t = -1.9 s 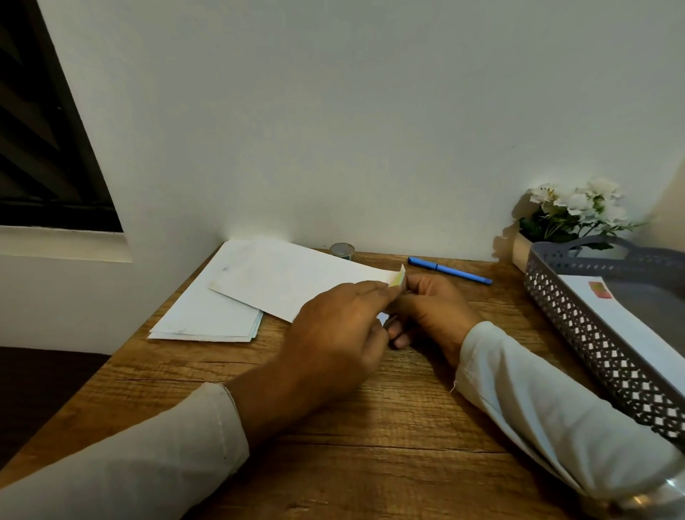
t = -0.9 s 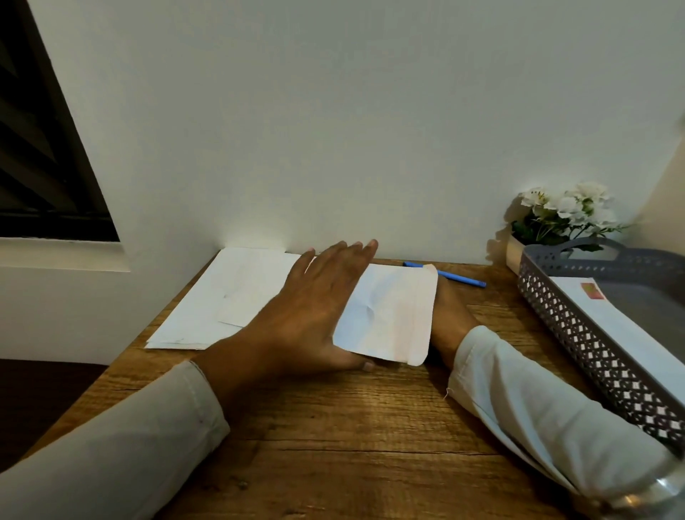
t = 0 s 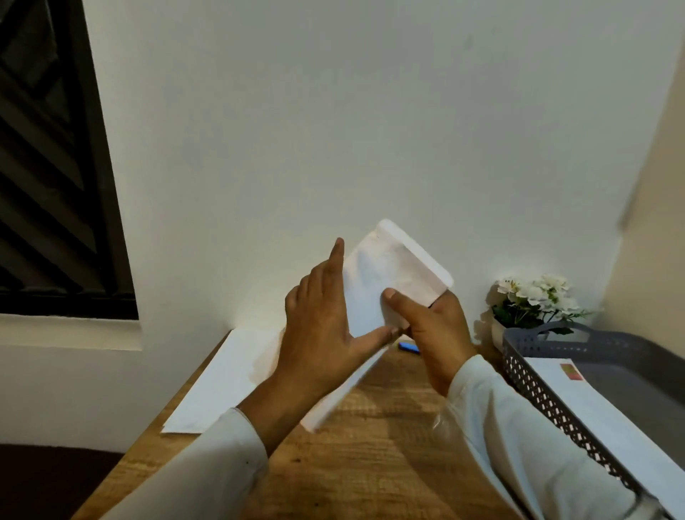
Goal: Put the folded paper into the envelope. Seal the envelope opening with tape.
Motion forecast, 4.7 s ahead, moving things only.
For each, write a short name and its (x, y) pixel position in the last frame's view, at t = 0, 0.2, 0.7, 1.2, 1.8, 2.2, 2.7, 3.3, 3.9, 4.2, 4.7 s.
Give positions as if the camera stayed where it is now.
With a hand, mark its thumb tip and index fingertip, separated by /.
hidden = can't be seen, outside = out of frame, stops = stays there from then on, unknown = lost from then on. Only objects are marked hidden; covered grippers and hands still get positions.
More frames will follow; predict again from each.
white envelope: (353, 316) (386, 305) (367, 325) (360, 331) (417, 428) (419, 461) (403, 459) (398, 461) stops
left hand: (399, 315)/(343, 243) (352, 262)/(350, 241) (359, 246)/(339, 211) (332, 232)/(332, 228) (332, 345)/(342, 344) (341, 393)/(346, 385) (336, 402)/(337, 399) (341, 396)/(345, 388) (323, 412)/(332, 400) (325, 407)/(335, 395) (331, 397)/(343, 384)
right hand: (390, 291)/(399, 276) (407, 250)/(407, 242) (413, 253)/(427, 229) (390, 309)/(383, 300) (409, 365)/(403, 350) (399, 403)/(388, 379) (362, 391)/(353, 383) (364, 380)/(353, 372) (363, 391)/(348, 377) (367, 386)/(351, 372) (371, 383)/(351, 373)

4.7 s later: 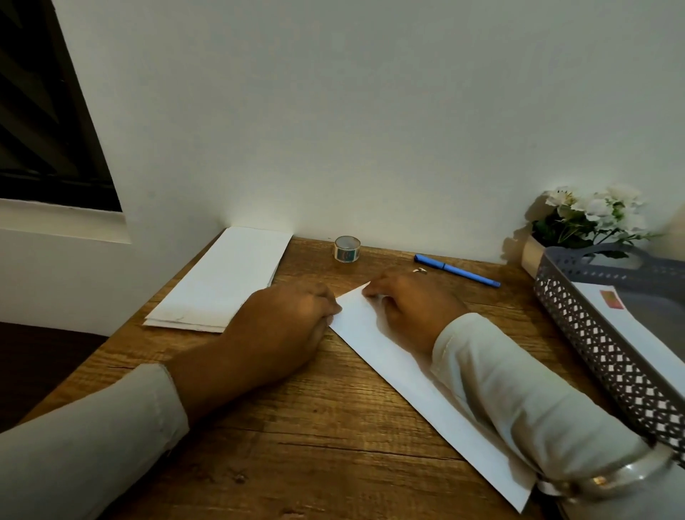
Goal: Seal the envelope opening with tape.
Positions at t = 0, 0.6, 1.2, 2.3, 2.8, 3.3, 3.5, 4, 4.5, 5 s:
small roll of printed tape: (347, 249) (347, 249) (347, 249) (347, 249) (347, 249) (347, 249) (347, 249) (356, 255) (375, 271) (382, 271)
left hand: (337, 307)/(351, 295) (330, 314)/(343, 302) (330, 313)/(342, 306) (342, 317)/(337, 303) (343, 320)/(331, 306) (340, 290)/(328, 292) (337, 255)/(340, 254) (363, 255)/(356, 253) (385, 251)/(384, 259) (388, 275)/(387, 261)
right hand: (383, 297)/(360, 285) (360, 311)/(336, 300) (382, 297)/(359, 283) (352, 313)/(344, 291) (351, 311)/(360, 278) (340, 320)/(355, 280) (341, 322)/(353, 284) (368, 286)/(374, 268) (372, 279)/(378, 255) (385, 275)/(379, 260)

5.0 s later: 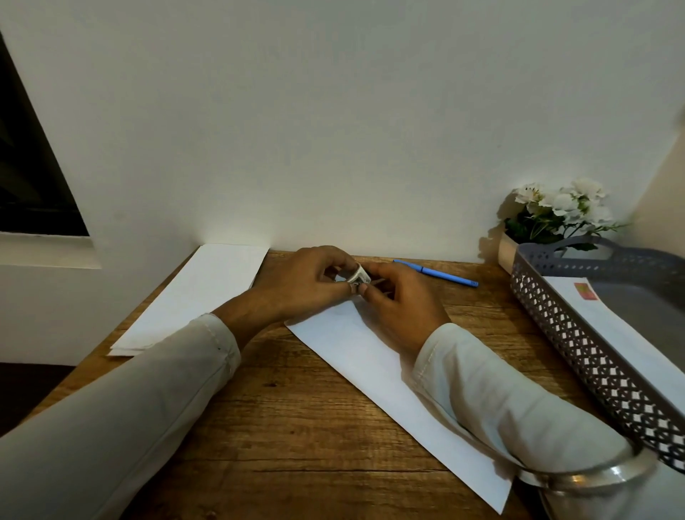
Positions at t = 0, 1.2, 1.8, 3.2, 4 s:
small roll of printed tape: (356, 280) (355, 278) (356, 279) (360, 276) (332, 261)
left hand: (362, 284)/(361, 269) (363, 279)/(360, 267) (363, 280)/(361, 269) (353, 289)/(358, 281) (329, 260)/(333, 259)
right hand: (359, 283)/(353, 269) (366, 285)/(365, 280) (366, 282)/(359, 266) (379, 273)/(377, 272) (374, 281)/(374, 277)

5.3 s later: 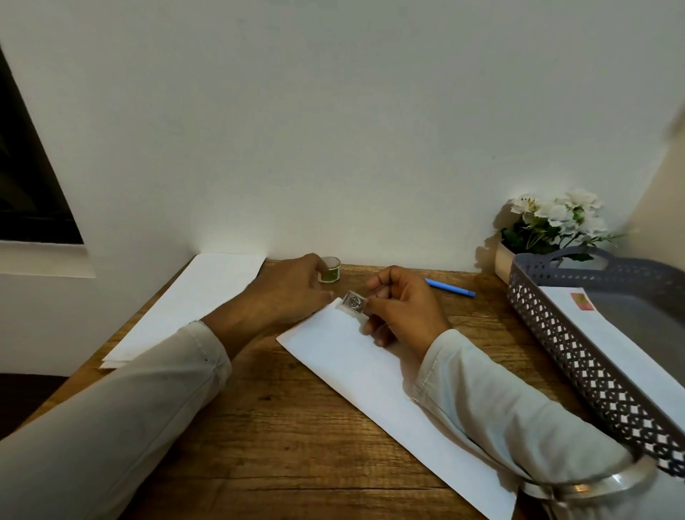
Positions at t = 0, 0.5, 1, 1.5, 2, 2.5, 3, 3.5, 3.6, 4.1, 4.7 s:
stamp-like piece of printed tape: (355, 301) (344, 305) (344, 304) (343, 304) (344, 303) (341, 308) stops
left hand: (338, 291)/(332, 267) (328, 304)/(342, 295) (336, 304)/(345, 294) (338, 302)/(345, 296) (339, 303)/(349, 293) (344, 298)/(338, 298) (337, 295)/(349, 298) (335, 297)/(349, 297) (332, 296)/(348, 296) (334, 300)/(342, 296) (328, 298)/(342, 293)
right hand: (367, 305)/(369, 291) (363, 313)/(354, 304) (362, 311)/(353, 304) (363, 307)/(352, 303) (359, 306)/(348, 304) (360, 309)/(345, 309) (344, 313)/(325, 297) (346, 312)/(333, 305) (348, 313)/(335, 306) (352, 313)/(330, 300) (349, 310)/(334, 298)

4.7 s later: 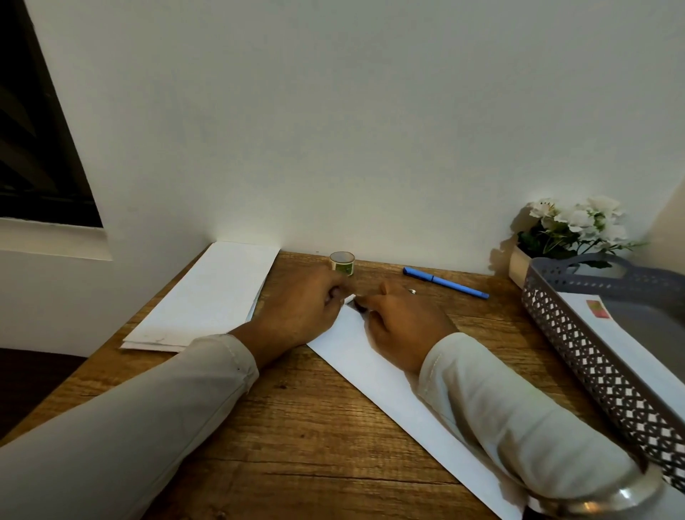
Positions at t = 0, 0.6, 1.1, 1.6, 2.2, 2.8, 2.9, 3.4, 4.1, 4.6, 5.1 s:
left hand: (343, 292)/(356, 287) (338, 287)/(351, 274) (336, 292)/(348, 272) (336, 288)/(349, 269) (337, 289)/(348, 267) (337, 289)/(349, 266) (338, 287)/(349, 265) (336, 289)/(347, 266) (346, 295)/(340, 293) (348, 319)/(335, 308) (346, 332)/(336, 306)
right hand: (363, 304)/(348, 292) (362, 305)/(338, 290) (362, 305)/(338, 285) (365, 309)/(350, 299) (363, 309)/(341, 292) (364, 310)/(346, 295) (363, 309)/(339, 289) (361, 308)/(340, 289) (362, 313)/(346, 303) (359, 324)/(361, 288) (364, 329)/(369, 293)

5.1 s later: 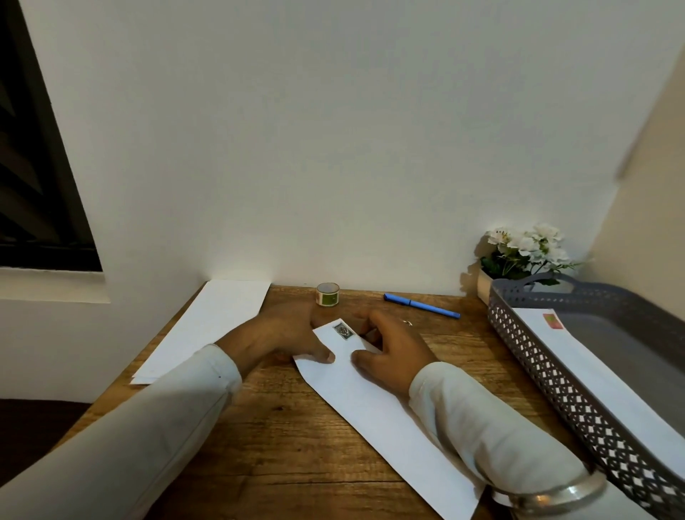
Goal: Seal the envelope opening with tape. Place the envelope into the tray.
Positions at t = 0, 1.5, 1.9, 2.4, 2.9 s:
white envelope: (385, 411) (389, 351) (486, 309) (625, 351) (591, 386)
stamp-like piece of printed tape: (344, 330) (378, 258) (487, 215) (606, 270) (562, 324)
left hand: (335, 356)/(325, 333) (311, 267)/(307, 283) (416, 280)/(414, 279) (536, 347)/(530, 334) (537, 366)/(531, 339)
right hand: (351, 353)/(353, 319) (429, 324)/(411, 314) (537, 286)/(514, 264) outside/(648, 313) (609, 390)/(590, 362)

